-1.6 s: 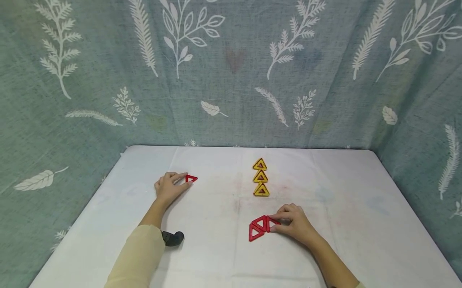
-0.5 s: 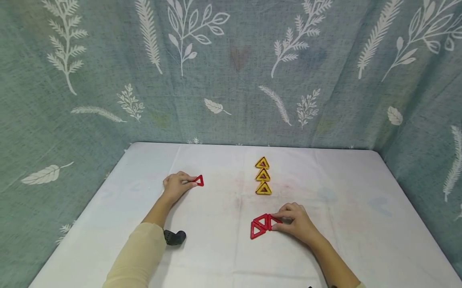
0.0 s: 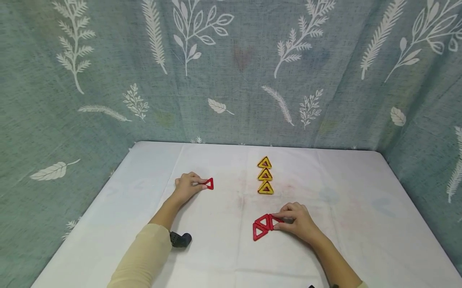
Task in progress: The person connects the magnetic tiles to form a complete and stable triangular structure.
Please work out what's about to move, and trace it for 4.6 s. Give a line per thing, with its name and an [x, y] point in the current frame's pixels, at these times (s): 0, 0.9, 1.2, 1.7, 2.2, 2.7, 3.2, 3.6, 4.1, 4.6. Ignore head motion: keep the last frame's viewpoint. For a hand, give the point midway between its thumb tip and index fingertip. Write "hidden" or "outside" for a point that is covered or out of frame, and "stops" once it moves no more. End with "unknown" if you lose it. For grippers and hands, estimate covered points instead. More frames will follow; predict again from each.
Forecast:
red and yellow triangular magnetic tile: [209, 184] [225, 194] [230, 198] [242, 207] [251, 215] [258, 219] stops
left hand: [199, 183] [214, 192] [220, 196] [232, 205] [241, 212] [248, 215] [247, 221] [248, 222] [246, 218] [245, 221]

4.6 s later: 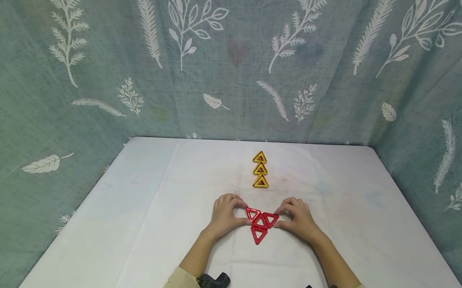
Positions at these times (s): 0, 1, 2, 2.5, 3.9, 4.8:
red and yellow triangular magnetic tile: [253, 214] [255, 213] [258, 216] [258, 216] [257, 219] [260, 220]
left hand: [240, 215] [243, 217] [251, 220] [252, 219] [244, 219] [246, 221]
right hand: [266, 219] [266, 218] [257, 225] [258, 225] [266, 218] [260, 219]

